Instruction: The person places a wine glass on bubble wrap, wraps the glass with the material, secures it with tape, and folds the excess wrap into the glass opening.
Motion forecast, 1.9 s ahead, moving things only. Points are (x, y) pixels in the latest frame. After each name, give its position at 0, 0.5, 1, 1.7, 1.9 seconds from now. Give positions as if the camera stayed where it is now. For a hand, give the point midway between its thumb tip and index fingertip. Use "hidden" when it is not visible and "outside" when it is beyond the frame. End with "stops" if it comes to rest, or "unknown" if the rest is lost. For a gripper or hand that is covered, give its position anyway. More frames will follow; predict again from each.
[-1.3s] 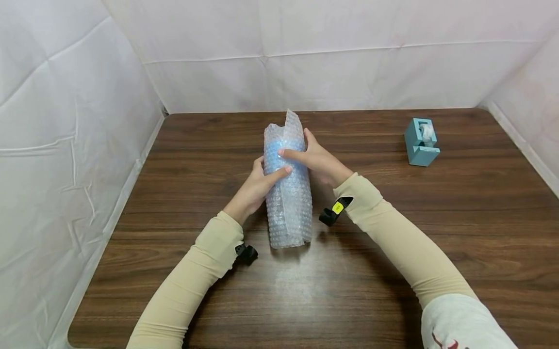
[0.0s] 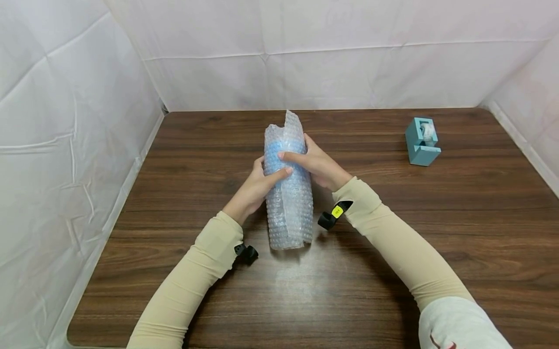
blue glass wrapped in bubble wrap: (289, 185) (290, 184) (294, 176) (298, 159) (300, 154)
left hand: (282, 161) (283, 160) (289, 152) (295, 144) (296, 144)
right hand: (289, 143) (287, 147) (295, 136) (304, 126) (306, 129)

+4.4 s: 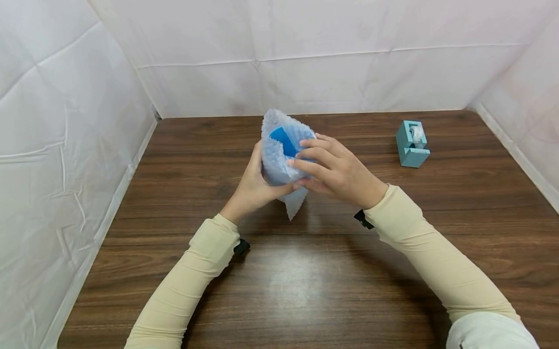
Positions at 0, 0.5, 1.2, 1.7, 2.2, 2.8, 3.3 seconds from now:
left hand: (290, 161) (289, 163) (290, 165) (289, 166) (289, 166) (280, 159) (274, 173)
right hand: (296, 174) (298, 180) (296, 173) (297, 173) (301, 160) stops

